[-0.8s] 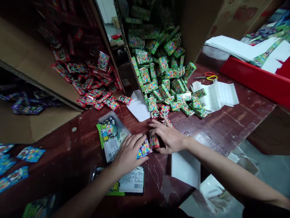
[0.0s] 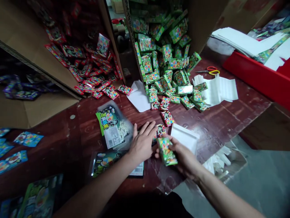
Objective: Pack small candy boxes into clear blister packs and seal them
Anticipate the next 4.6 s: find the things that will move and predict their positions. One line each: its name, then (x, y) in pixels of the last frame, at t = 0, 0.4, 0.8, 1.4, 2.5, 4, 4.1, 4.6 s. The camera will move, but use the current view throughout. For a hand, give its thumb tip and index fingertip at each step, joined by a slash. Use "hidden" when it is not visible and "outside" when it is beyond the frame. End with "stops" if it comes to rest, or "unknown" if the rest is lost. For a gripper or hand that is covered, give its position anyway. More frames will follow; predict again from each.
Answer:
blue candy box: (141, 143) (141, 143) (141, 143) (141, 143) (146, 154) hidden hidden hidden
purple candy box: (151, 147) (155, 152) (152, 150) (152, 150) hidden (156, 167) (156, 162) (154, 170)
red candy box: (161, 131) (161, 131) (161, 131) (161, 131) hidden (165, 164) (166, 159) (161, 168)
green candy box: (167, 151) (177, 135) (171, 137) (172, 149) (171, 150) hidden hidden hidden
blister pack with green printed card: (117, 165) (117, 165) (119, 200) outside outside (126, 205) (126, 205) (128, 200)
left hand: (159, 143)/(159, 128) (159, 159)/(158, 141) (114, 200)/(132, 176) outside/(124, 188) (132, 174)/(125, 164) (140, 196)/(134, 166) (140, 194)/(134, 165) (143, 191)/(137, 163)
right hand: (171, 143)/(166, 132) (185, 138)/(190, 141) (183, 149)/(174, 137) (169, 163)/(160, 135) (148, 180)/(136, 159) (163, 176)/(150, 158) (162, 175)/(151, 155) (164, 187)/(150, 158)

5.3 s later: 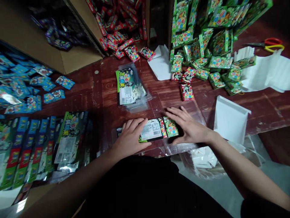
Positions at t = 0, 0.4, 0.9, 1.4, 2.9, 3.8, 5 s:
green candy box: (171, 127) (167, 127) (159, 103) hidden hidden hidden hidden
blister pack with green printed card: (142, 131) (144, 130) (147, 121) (146, 133) (153, 133) (151, 130) (151, 130)
sheet of seal stickers: (231, 121) (231, 121) (231, 121) (231, 121) (231, 121) (197, 118) (195, 122)
left hand: (149, 142)/(149, 119) (150, 141)/(151, 119) (157, 127)/(143, 103) (140, 115)/(140, 111) (156, 112)/(154, 112) (207, 92)/(202, 94) (200, 97)/(194, 101)
right hand: (173, 143)/(165, 114) (172, 137)/(162, 117) (164, 120)/(166, 104) (155, 118)/(160, 108) (242, 93)/(236, 89) (229, 100)/(230, 87) (223, 113)/(217, 115)

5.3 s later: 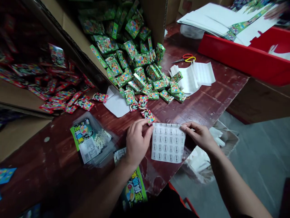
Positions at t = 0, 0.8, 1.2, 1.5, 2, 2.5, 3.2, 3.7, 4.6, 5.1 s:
blister pack with green printed card: (131, 179) (131, 179) (131, 179) (131, 179) (131, 192) (148, 187) (147, 187) (142, 194) (117, 189) outside
left hand: (154, 128)/(153, 124) (177, 148)/(176, 136) (177, 152)/(176, 143) (125, 155)/(126, 147) (114, 174)/(118, 163) (145, 161)/(152, 161) (149, 165)/(153, 158) (142, 172)/(144, 160) (100, 207)/(96, 192) (106, 207)/(101, 190)
right hand: (181, 128)/(180, 130) (181, 122)/(179, 120) (181, 131)/(179, 115) (162, 146)/(159, 127) (115, 175)/(112, 152) (175, 129)/(175, 110) (165, 171)/(154, 137) (149, 167)/(141, 143) (123, 174)/(136, 140) (120, 190)/(115, 161)

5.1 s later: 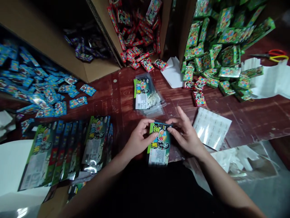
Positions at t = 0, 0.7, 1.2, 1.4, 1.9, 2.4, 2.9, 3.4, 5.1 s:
blister pack with green printed card: (159, 144) (161, 144) (162, 146) (163, 147) (164, 147) (163, 147) (129, 134) (95, 137) (95, 137)
blister pack with green printed card: (143, 93) (143, 93) (143, 93) (143, 93) (143, 93) (143, 93) (143, 93) (145, 96) (151, 125)
left hand: (157, 135)/(154, 124) (157, 125)/(155, 117) (165, 126)/(163, 126) (166, 130)/(166, 129) (168, 134)/(168, 131) (164, 131)/(166, 130) (116, 153)/(107, 134) (117, 137)/(114, 124) (104, 72)/(103, 66)
right hand: (171, 130)/(179, 108) (174, 131)/(192, 108) (175, 127)/(187, 101) (179, 130)/(190, 102) (184, 134)/(191, 109) (171, 133)/(169, 128) (118, 116)/(117, 115) (145, 119)/(139, 109) (155, 121)/(155, 125)

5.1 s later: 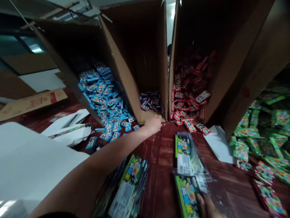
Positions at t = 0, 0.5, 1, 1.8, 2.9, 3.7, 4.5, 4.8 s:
blister pack with green printed card: (190, 197) (189, 202) (188, 208) stops
blue candy box: (136, 128) (136, 128) (136, 128) (142, 128) (239, 197) (226, 185) stops
red candy box: hidden hidden hidden (210, 150) (268, 210) (255, 188) stops
purple candy box: hidden hidden hidden (164, 143) (164, 143) (164, 142) (160, 137) (160, 137)
left hand: (164, 125)/(163, 120) (151, 110)/(158, 100) (154, 111)/(159, 109) (146, 132)/(145, 123) (225, 208)/(233, 181) (169, 148)/(163, 134) (132, 146)/(138, 134) (157, 137)/(154, 128)

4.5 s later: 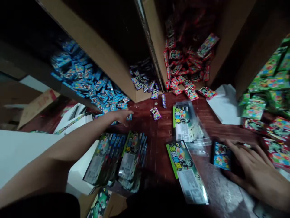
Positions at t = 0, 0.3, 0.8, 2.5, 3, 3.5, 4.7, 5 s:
blue candy box: (222, 156) (222, 156) (222, 156) (222, 156) (222, 156) hidden (216, 169) hidden
purple candy box: (155, 113) (155, 113) (153, 104) hidden hidden hidden hidden hidden
purple candy box: (164, 101) (164, 101) (164, 101) (164, 101) (164, 101) (228, 149) (215, 154) (226, 166)
left hand: (127, 127)/(132, 115) (150, 114)/(148, 104) (155, 110)/(154, 98) (84, 109)/(81, 106) (159, 108)/(162, 90) (228, 169)/(246, 130) (230, 186)/(225, 145) (229, 169)/(244, 164)
right hand: (225, 168)/(226, 142) (217, 161)/(219, 135) (228, 161)/(229, 139) unknown

